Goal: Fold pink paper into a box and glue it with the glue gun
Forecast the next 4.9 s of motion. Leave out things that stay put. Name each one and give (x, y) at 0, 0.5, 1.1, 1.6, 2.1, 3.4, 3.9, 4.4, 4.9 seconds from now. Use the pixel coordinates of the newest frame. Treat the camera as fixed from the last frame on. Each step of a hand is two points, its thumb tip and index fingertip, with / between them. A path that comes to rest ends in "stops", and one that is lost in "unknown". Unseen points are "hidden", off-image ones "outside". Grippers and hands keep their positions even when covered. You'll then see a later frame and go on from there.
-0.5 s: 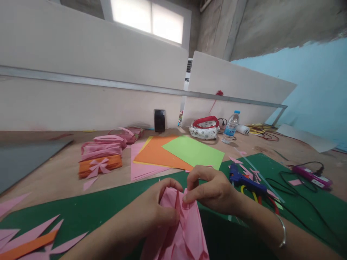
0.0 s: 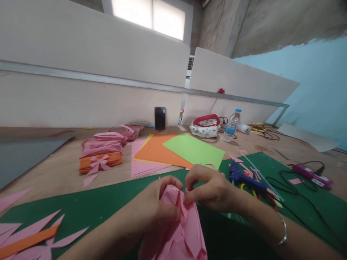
folded pink paper box: (177, 227) (178, 229) (181, 227) (177, 210) (186, 206) (189, 210) (180, 201) (176, 194) (179, 198)
left hand: (178, 215)/(182, 192) (180, 221)/(183, 197) (179, 208)/(178, 186) (176, 192)/(173, 176) (179, 201)/(180, 176) (189, 196)/(184, 189) (187, 193)/(182, 198) (182, 196)/(182, 198) (184, 197)/(188, 199)
right hand: (193, 191)/(188, 207) (191, 207)/(187, 214) (187, 195)/(194, 205) (196, 174)/(184, 165) (184, 191)/(186, 192) (194, 184)/(188, 181) (195, 189)/(188, 191) (196, 191)/(194, 199) (196, 190)/(193, 199)

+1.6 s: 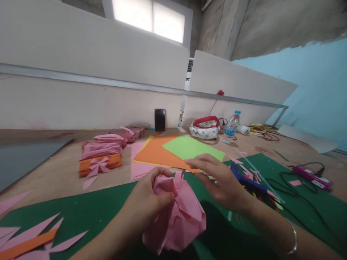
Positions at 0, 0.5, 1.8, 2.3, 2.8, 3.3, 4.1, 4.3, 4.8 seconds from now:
folded pink paper box: (176, 213) (186, 208) (189, 213) (180, 204) (175, 197) (179, 201) (177, 184) (179, 183) (185, 172)
left hand: (176, 195)/(172, 178) (179, 204)/(179, 179) (189, 198)/(184, 192) (186, 196)/(182, 201) (181, 198)/(181, 201) (183, 200)/(188, 201) (161, 164)/(160, 167) (153, 165)/(150, 162) (162, 161)/(158, 163)
right hand: (196, 176)/(183, 167) (184, 193)/(186, 195) (193, 186)/(188, 184) (194, 192)/(187, 194) (195, 194)/(194, 202) (196, 193)/(193, 202) (189, 178)/(191, 179) (193, 175)/(194, 175) (198, 169)/(198, 171)

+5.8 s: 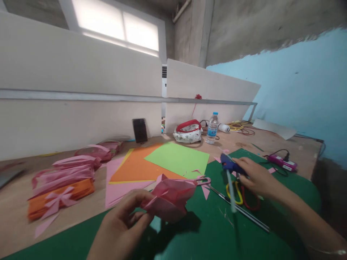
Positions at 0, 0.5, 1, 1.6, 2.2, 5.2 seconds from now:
folded pink paper box: (170, 198) (171, 199) (171, 201) (176, 201) (176, 200) (169, 217)
blue hot glue gun: (233, 167) (226, 204) (218, 198) (215, 217) (214, 216) (260, 173)
right hand: (240, 173)/(230, 162) (237, 222)/(218, 202) (225, 217)/(212, 203) (226, 223)/(218, 218) (222, 221)/(216, 217) (163, 219)/(159, 199)

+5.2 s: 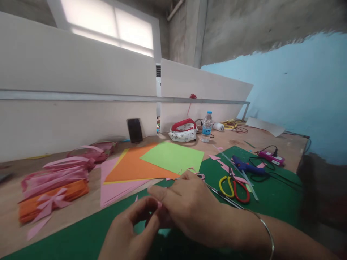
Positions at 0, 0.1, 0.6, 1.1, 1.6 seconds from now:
folded pink paper box: (162, 211) (160, 192) (170, 198) (170, 211) (162, 213)
left hand: (168, 208)/(168, 207) (161, 204)/(164, 200) (159, 199)/(159, 196) unknown
right hand: (157, 213)/(153, 195) (158, 208)/(151, 196) (176, 190)/(170, 157) (174, 200)/(164, 170) (169, 193)/(166, 189)

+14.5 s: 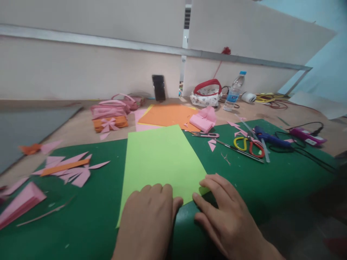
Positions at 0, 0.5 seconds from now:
left hand: (175, 200)/(166, 212) (138, 220)/(122, 243)

